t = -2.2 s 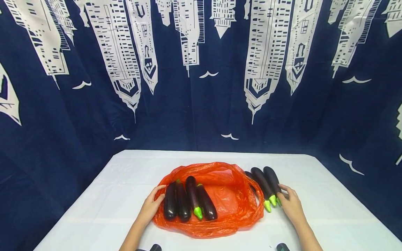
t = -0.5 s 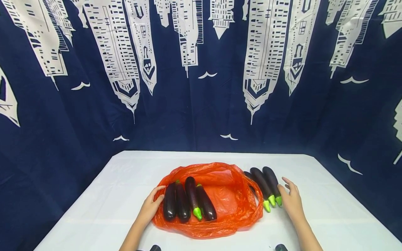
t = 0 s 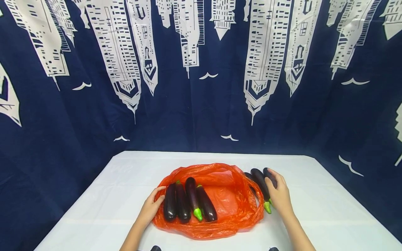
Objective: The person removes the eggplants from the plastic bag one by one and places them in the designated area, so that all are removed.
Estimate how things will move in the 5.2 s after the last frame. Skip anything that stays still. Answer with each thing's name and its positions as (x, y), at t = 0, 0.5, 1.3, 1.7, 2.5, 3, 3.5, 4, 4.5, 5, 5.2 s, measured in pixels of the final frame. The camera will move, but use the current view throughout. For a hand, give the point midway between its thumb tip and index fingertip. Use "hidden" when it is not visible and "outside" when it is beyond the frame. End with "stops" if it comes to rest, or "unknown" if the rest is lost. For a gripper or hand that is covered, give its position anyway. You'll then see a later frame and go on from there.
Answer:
dark purple eggplant: (207, 204) (207, 204) (207, 204) (207, 204) (207, 204) (207, 204) (206, 202) (210, 202) (211, 201) (217, 195) (220, 192)
right hand: (271, 173) (249, 174) (223, 190) (219, 195) (215, 202) (212, 205) (211, 208) (212, 208) (215, 205) (220, 198) (225, 194)

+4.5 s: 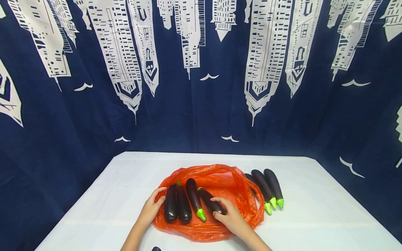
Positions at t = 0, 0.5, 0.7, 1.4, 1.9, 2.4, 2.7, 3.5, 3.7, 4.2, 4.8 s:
dark purple eggplant: (212, 202) (217, 196) (221, 193) (233, 182) (242, 181) (261, 169) (279, 163) (289, 179) (286, 186) (285, 189) (286, 190)
right hand: (215, 206) (221, 199) (225, 195) (239, 184) (250, 181) (272, 171) (291, 165) (298, 180) (295, 185) (294, 189) (294, 189)

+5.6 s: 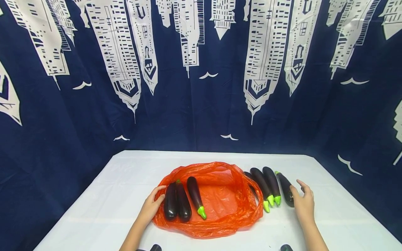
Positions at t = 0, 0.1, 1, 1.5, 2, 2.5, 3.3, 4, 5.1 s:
right hand: (302, 183) (302, 181) (281, 166) (262, 166) (236, 176) (217, 191) (209, 198) (200, 197) (199, 204)

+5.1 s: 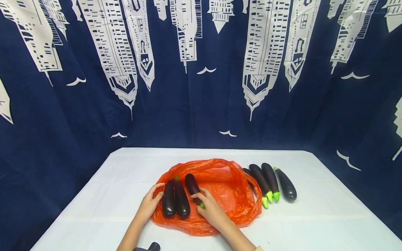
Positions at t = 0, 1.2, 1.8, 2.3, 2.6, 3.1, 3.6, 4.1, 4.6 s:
dark purple eggplant: (194, 190) (199, 188) (210, 183) (233, 175) (250, 170) (275, 164) (295, 174) (294, 180) (294, 183)
right hand: (198, 202) (203, 200) (217, 194) (241, 186) (255, 179) (279, 173) (300, 181) (300, 187) (302, 186)

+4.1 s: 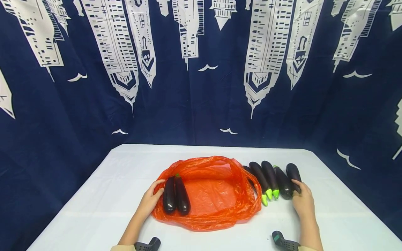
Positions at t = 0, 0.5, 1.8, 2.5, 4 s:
right hand: (300, 185) (302, 184) (303, 170) (275, 157) (196, 182)

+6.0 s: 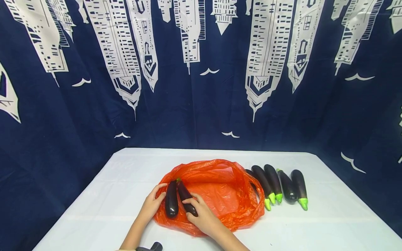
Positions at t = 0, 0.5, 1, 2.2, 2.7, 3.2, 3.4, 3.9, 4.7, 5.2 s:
dark purple eggplant: (187, 198) (187, 198) (187, 197) (201, 186) (207, 185) (218, 175) (226, 171) (251, 161) (295, 154) (313, 165)
right hand: (188, 208) (188, 210) (190, 208) (207, 193) (214, 191) (225, 182) (232, 177) (257, 166) (301, 157) (319, 170)

